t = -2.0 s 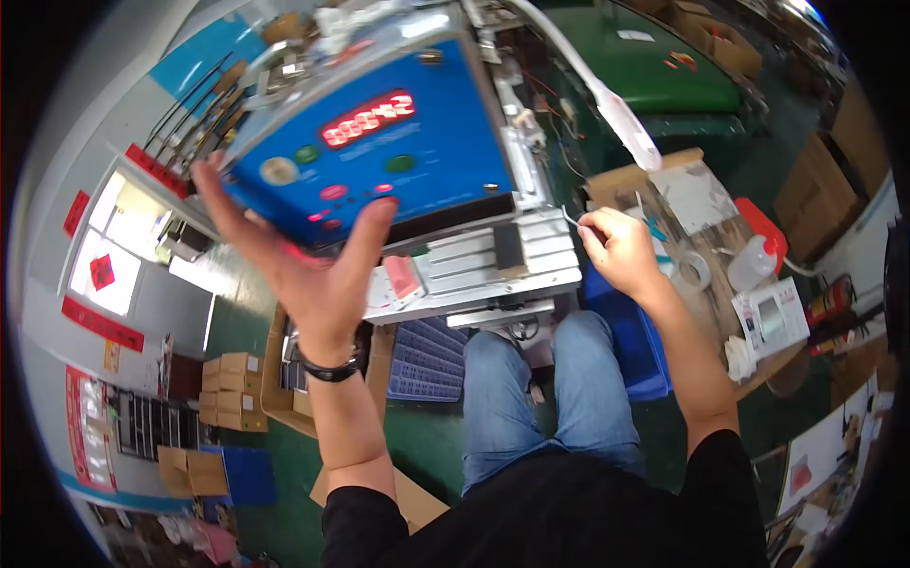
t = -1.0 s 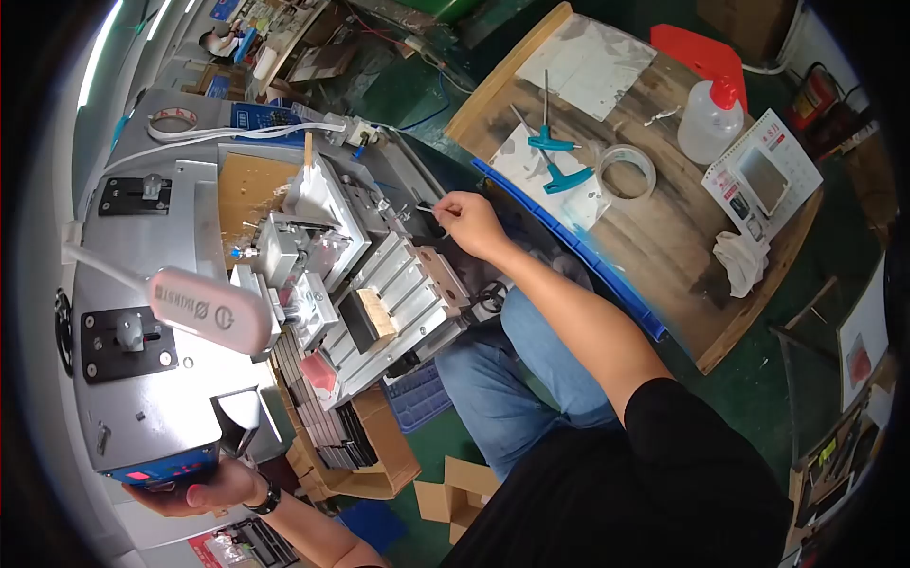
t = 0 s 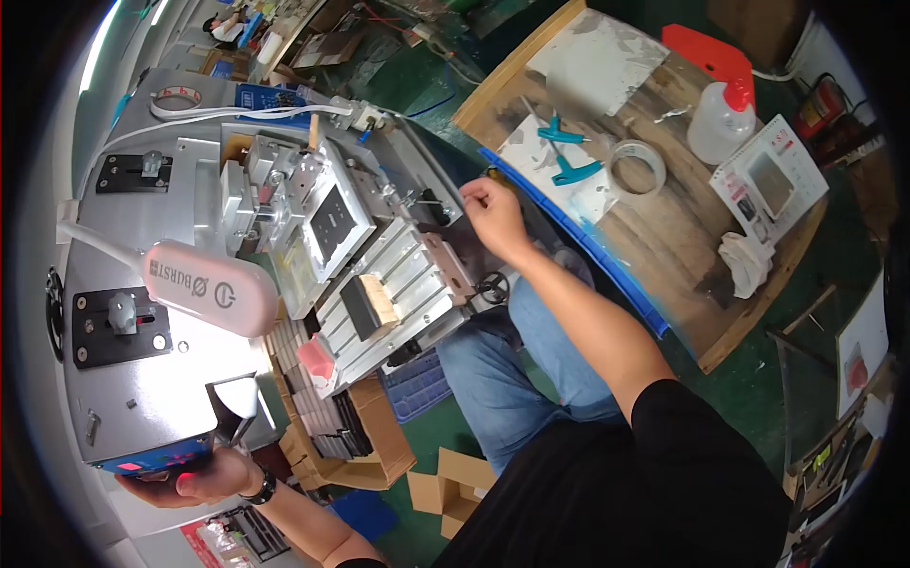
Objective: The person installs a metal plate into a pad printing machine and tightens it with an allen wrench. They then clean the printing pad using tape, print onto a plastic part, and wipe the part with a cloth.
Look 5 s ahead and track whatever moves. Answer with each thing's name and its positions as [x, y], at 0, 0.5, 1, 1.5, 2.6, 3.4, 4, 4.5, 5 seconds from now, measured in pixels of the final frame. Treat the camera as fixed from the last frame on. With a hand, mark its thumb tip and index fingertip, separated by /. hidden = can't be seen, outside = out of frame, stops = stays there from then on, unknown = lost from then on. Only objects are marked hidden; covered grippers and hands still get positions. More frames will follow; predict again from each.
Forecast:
metal plate with pink printing pad: [316, 361] [316, 361] [316, 361] [327, 377] [308, 383] [355, 413] [369, 388] [317, 263] [318, 248]
left hand: [169, 482]/[118, 466] [177, 445]/[137, 453] [225, 516]/[190, 529] [303, 427]/[281, 415] [290, 411]/[285, 400] [309, 478]/[312, 452] [327, 464]/[321, 422] [323, 326]/[283, 295] [317, 310]/[283, 281]
right hand: [459, 210]/[455, 205] [512, 287]/[499, 282] [519, 356]/[509, 364] [518, 371]/[508, 380] outside [230, 491]/[178, 523] [369, 482]/[342, 445] [317, 341]/[307, 284] [321, 312]/[309, 263]

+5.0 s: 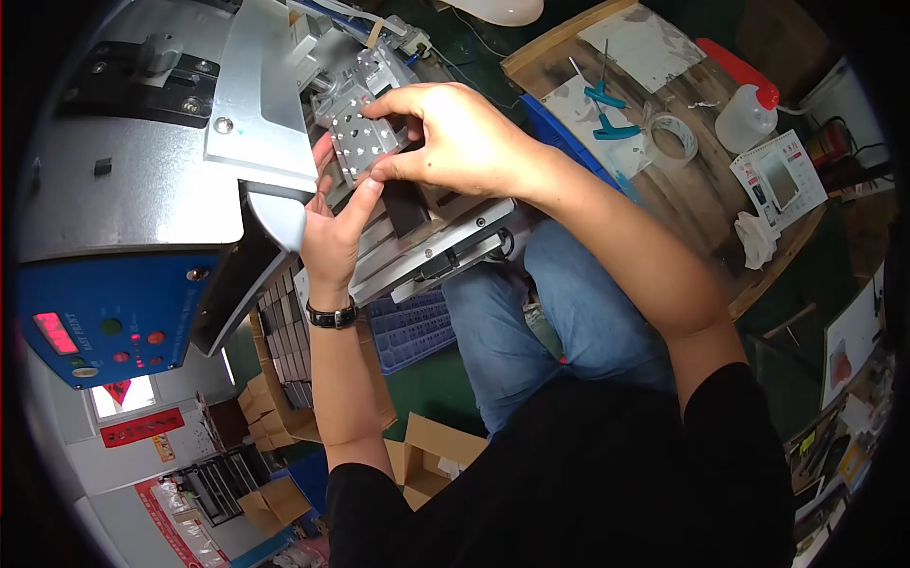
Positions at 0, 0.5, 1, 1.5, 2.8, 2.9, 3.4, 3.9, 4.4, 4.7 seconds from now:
metal plate with pink printing pad: [361, 138] [344, 107] [351, 88] hidden [400, 40] [402, 41] [415, 37] [422, 31] [366, 91] [333, 135]
long teal T-handle allen wrench: [609, 124] [609, 124] [598, 123] [584, 77] outside outside outside outside outside [409, 21]
left hand: [368, 182]/[332, 144] [342, 136]/[318, 121] [342, 93]/[332, 88] [340, 87]/[339, 83] [343, 72]/[337, 73] [343, 72]/[337, 74] [346, 73]/[346, 73] [346, 71]/[350, 69] [339, 95]/[339, 93] [317, 149]/[315, 142]
right hand: [387, 171]/[382, 119] [442, 104]/[446, 76] [617, 115]/[612, 108] [611, 84]/[608, 64] outside outside outside outside outside outside

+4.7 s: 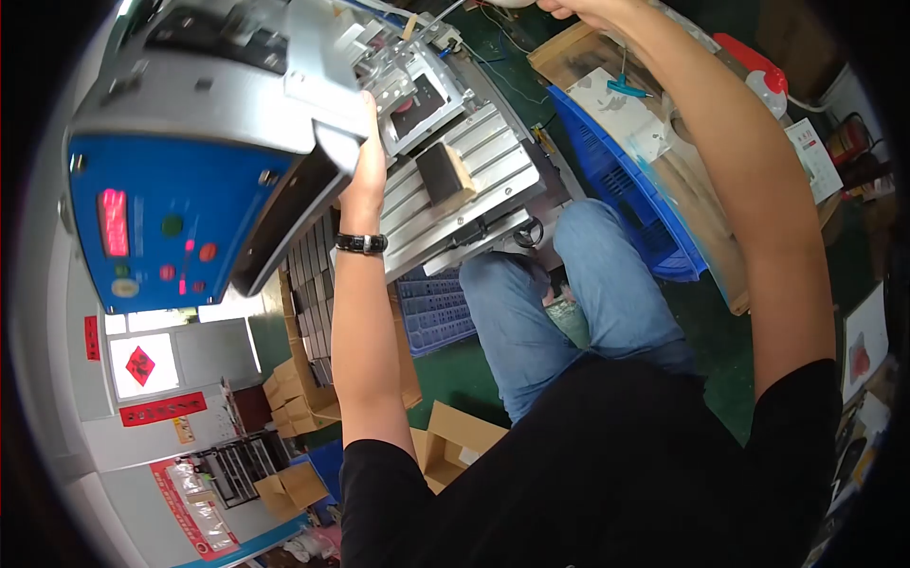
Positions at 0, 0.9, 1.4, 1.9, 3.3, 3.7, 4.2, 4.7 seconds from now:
metal plate with pink printing pad: [390, 91] hidden hidden [409, 211] [409, 211] [401, 113] [393, 97] [417, 74]
long teal T-handle allen wrench: [448, 11] [647, 88] [692, 250] [640, 243] [485, 188] [467, 149] [432, 147] [428, 129]
left hand: [368, 112]/[364, 110] [210, 234]/[134, 273] [216, 256]/[128, 298] [211, 259]/[117, 289] [386, 197]/[355, 170] [407, 115]/[376, 96] [412, 100]/[395, 89] [397, 133]/[383, 104]
right hand: outside [657, 99]/[649, 83] [699, 258]/[686, 240] [636, 251]/[628, 218] [472, 202]/[450, 184] [449, 164]/[429, 160] [416, 158]/[400, 153] [381, 140]/[377, 132]

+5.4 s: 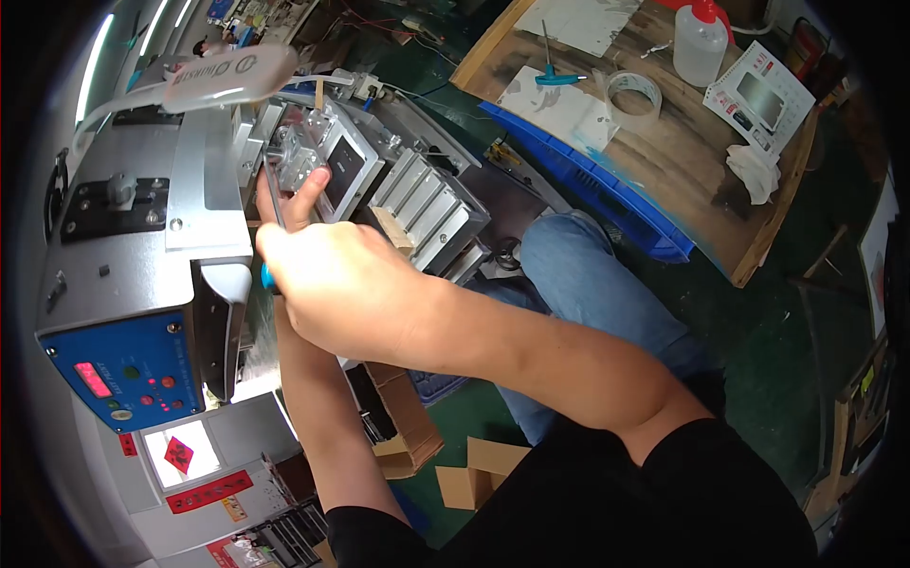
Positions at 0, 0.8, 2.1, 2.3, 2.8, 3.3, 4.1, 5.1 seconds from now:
metal plate with pink printing pad: [299, 159] [296, 156] [303, 170] [303, 167] [319, 178] [319, 178] [319, 178] hidden
long teal T-handle allen wrench: [273, 234] [284, 226] [272, 279] [284, 267] [285, 276] [318, 259] [639, 298] [639, 298]
roll of clear tape: [633, 97] [633, 97] [633, 97] [633, 97] [633, 97] [633, 97] [633, 97] [576, 283]
left hand: [299, 180]/[278, 158] [323, 172]/[296, 150] [313, 186]/[288, 163] [319, 185]/[282, 162] [260, 252]/[254, 244] [291, 287]/[314, 260] [455, 422]/[432, 397] [451, 408]/[435, 384]
right hand: [299, 280]/[294, 281] [309, 281]/[309, 274] [303, 298]/[282, 297] [282, 296]/[265, 290] [273, 312]/[287, 282] [294, 308]/[298, 285] [649, 184]/[659, 144] [499, 400]/[452, 391]

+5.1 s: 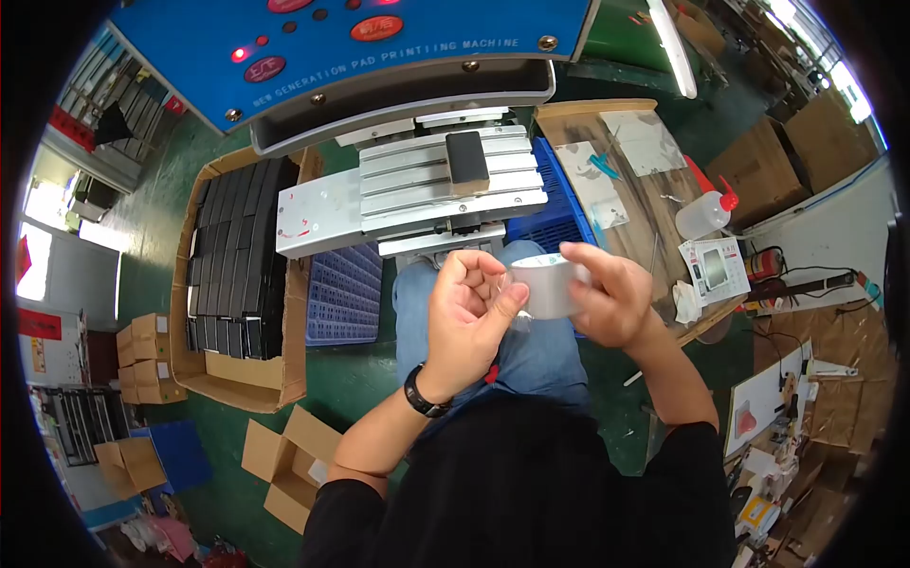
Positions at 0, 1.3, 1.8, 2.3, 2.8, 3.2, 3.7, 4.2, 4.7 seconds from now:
roll of clear tape: [545, 285] [538, 299] [539, 291] [582, 112] [571, 129] [565, 134] stops
left hand: [522, 296]/[507, 268] [493, 286]/[509, 274] [505, 287]/[501, 283] [414, 141]/[400, 151] [418, 148]/[427, 136] [436, 143]/[437, 136] stops
right hand: [569, 307]/[574, 267] [559, 289]/[572, 265] [554, 277]/[571, 245] [582, 131]/[574, 123] [590, 129]/[579, 131] [587, 134]/[574, 135] [584, 135]/[570, 138] stops

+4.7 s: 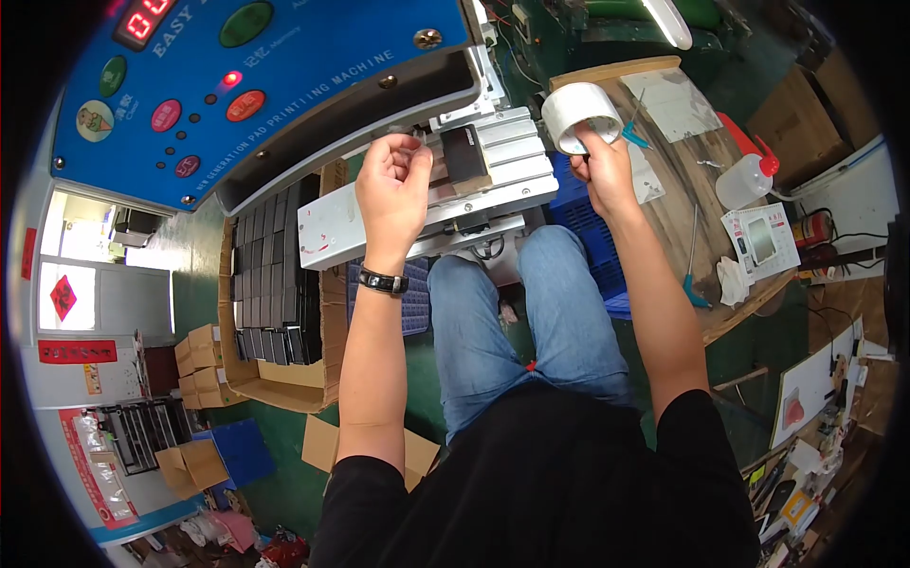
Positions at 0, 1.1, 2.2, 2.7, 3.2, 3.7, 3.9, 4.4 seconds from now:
roll of clear tape: [582, 118] [569, 126] [572, 126] [568, 127] [566, 130] [560, 125] stops
right hand: [581, 124]/[570, 128] [568, 132]/[558, 135] [566, 132]/[555, 140] [562, 138]/[555, 140] [561, 138]/[553, 142] [559, 132]/[551, 135] stops

